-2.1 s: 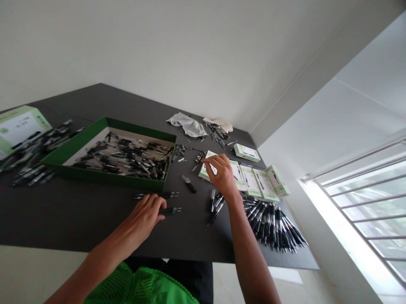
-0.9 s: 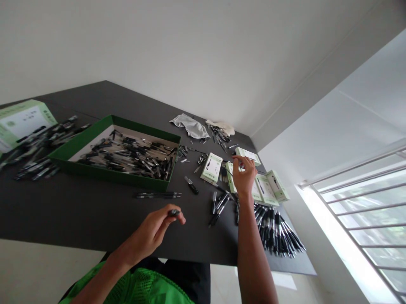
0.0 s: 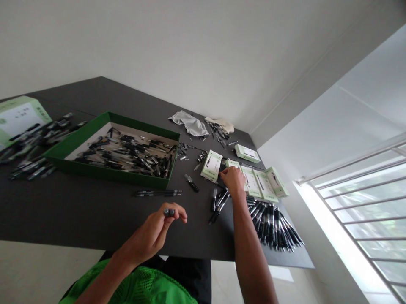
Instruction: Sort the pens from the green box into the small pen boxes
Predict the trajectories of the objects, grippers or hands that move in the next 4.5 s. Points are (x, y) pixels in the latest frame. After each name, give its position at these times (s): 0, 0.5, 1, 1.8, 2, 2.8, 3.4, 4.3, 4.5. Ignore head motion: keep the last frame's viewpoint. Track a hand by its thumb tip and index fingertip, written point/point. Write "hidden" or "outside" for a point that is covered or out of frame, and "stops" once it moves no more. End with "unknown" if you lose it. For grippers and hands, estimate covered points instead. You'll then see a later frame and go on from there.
bunch of black pens: (169, 212) (170, 214) (172, 214) (173, 213) (168, 206) (172, 191) (180, 204) (179, 212) (179, 213)
thin pen ink refill: hidden hidden hidden hidden hidden (179, 177) (199, 190) hidden hidden
left hand: (170, 215)/(177, 221) (172, 215)/(179, 222) (174, 215)/(180, 222) (175, 214)/(179, 223) (171, 210)/(174, 214) (186, 184)/(190, 183) (184, 201)/(194, 200) (175, 210)/(191, 206) (176, 210)/(190, 208)
right hand: (222, 174)/(222, 173) (222, 175)/(227, 174) (227, 176)/(229, 176) (227, 177)/(231, 178) (234, 180)/(237, 181) (189, 193)/(187, 194) (194, 195)/(183, 191) (189, 206)/(179, 206) (189, 207)/(180, 207)

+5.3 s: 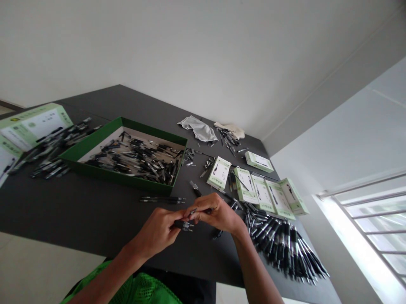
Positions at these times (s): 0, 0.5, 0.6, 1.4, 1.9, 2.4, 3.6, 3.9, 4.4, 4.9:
bunch of black pens: (182, 225) (183, 225) (183, 224) (185, 227) (175, 205) (178, 205) (185, 229) (186, 231) (186, 229) (177, 208)
thin pen ink refill: (200, 210) (201, 211) (201, 210) (202, 212) (210, 193) (205, 197) (205, 192) (206, 195) stops
left hand: (179, 221)/(193, 221) (176, 223)/(189, 225) (177, 223)/(187, 227) (177, 226)/(186, 227) (180, 207)/(187, 206) (183, 207)/(189, 208) (192, 232)/(191, 237) (193, 237)/(191, 238) (189, 235)/(189, 236) (182, 210)/(183, 219)
right hand: (190, 219)/(183, 220) (189, 220)/(183, 221) (189, 220)/(182, 221) (190, 222)/(183, 224) (219, 186)/(211, 190) (208, 185)/(203, 190) (206, 182)/(205, 181) (218, 173)/(215, 174) (205, 166)/(206, 167) (202, 164)/(199, 164)

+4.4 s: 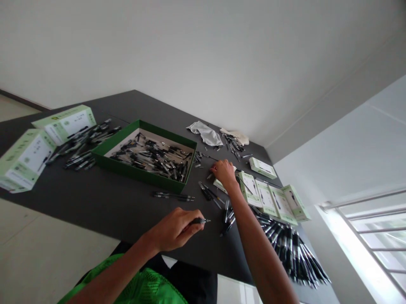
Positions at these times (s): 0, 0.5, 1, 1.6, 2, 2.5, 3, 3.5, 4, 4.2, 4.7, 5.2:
bunch of black pens: (198, 221) (190, 202) (186, 195) (188, 196) (190, 201) (191, 200) (191, 200) (192, 200) (192, 201) (192, 201) (192, 201) (192, 198)
left hand: (202, 226)/(200, 229) (195, 204)/(195, 213) (190, 197)/(187, 199) (193, 199)/(191, 204) (197, 201)/(195, 208) (198, 203)/(196, 210) (197, 202)/(196, 209) (198, 203)/(197, 208) (198, 204)/(196, 210) (198, 204)/(196, 210) (197, 206)/(195, 210) (195, 202)/(194, 210)
right hand: (212, 169)/(213, 169) (210, 166)/(207, 165) (202, 186)/(202, 183) (201, 190)/(196, 189) (201, 197)/(200, 195) (201, 201)/(199, 188) (204, 195)/(198, 190) (209, 195)/(201, 188) (207, 197)/(199, 191) (203, 198)/(205, 201) (203, 199)/(199, 199) (217, 171)/(213, 168)

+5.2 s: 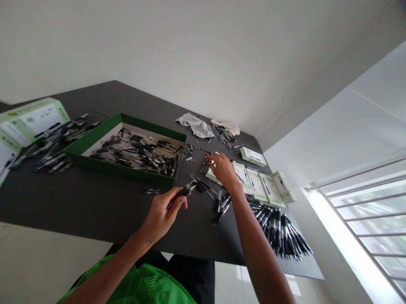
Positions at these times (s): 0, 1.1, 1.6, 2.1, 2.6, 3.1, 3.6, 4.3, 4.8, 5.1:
bunch of black pens: (183, 192) (187, 195) (187, 195) (186, 197) (189, 197) (188, 197) (188, 198) (190, 202) (188, 202) (180, 190)
left hand: (186, 196)/(186, 204) (188, 197)/(187, 210) (190, 197)/(188, 210) (190, 198)/(187, 210) (191, 200)/(189, 211) (190, 200)/(190, 209) (190, 200)/(189, 210) (190, 204)/(189, 215) (190, 206)/(191, 214) (182, 194)/(185, 200)
right hand: (209, 163)/(204, 160) (201, 183)/(198, 182) (198, 187)/(194, 186) (196, 189)/(191, 190) (196, 184)/(199, 193) (195, 192)/(199, 193) (195, 189)/(198, 193) (195, 197)/(210, 203) (193, 200)/(209, 206) (230, 187)/(224, 197)

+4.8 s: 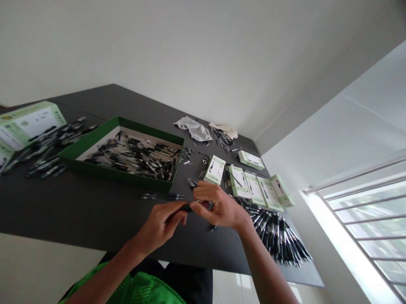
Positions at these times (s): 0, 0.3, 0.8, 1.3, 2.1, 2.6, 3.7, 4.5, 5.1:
bunch of black pens: (185, 208) (177, 195) (176, 194) (176, 193) (177, 193) (177, 195) (181, 204) (179, 200) (179, 198)
clear pen cap: hidden hidden hidden hidden hidden hidden hidden (195, 148) (195, 178)
left hand: (186, 211)/(187, 220) (178, 199)/(182, 205) (178, 199)/(182, 199) (179, 198)/(182, 195) (179, 199)/(184, 194) (180, 200)/(184, 194) (183, 208)/(189, 205) (181, 204)/(187, 203) (182, 200)/(187, 198)
right hand: (189, 205)/(205, 211) (226, 193)/(221, 202) (214, 176)/(213, 182) (216, 176)/(213, 176) (227, 164)/(222, 162) (232, 172)/(225, 171) (198, 166)/(193, 163) (197, 151)/(194, 150) (198, 175)/(195, 171)

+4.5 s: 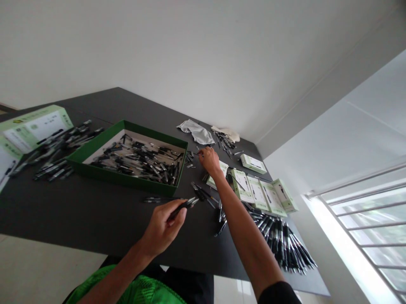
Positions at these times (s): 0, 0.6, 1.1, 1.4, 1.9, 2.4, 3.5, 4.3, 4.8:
bunch of black pens: (184, 205) (184, 203) (183, 202) (186, 202) (187, 203) (188, 205) (186, 198) (183, 199) (152, 187)
clear pen cap: (199, 152) (200, 183) (191, 196) (192, 198) (194, 199) (195, 199) (192, 194) (188, 194) (161, 182)
clear pen cap: hidden hidden hidden hidden hidden hidden (198, 188) (191, 189) (160, 178)
left hand: (186, 209)/(192, 207) (188, 205)/(192, 203) (186, 205)/(187, 213) (186, 207)/(191, 210) (185, 209)/(191, 208) (187, 209)/(192, 207) (187, 204)/(188, 209) (185, 204)/(186, 211) (150, 192)/(156, 193)
right hand: (200, 155)/(198, 154) (204, 180)/(200, 176) (192, 193)/(189, 190) (196, 191)/(189, 189) (187, 168)/(184, 165) (188, 173)/(185, 170) (201, 188)/(199, 187) (192, 192)/(188, 191) (197, 191)/(186, 173)

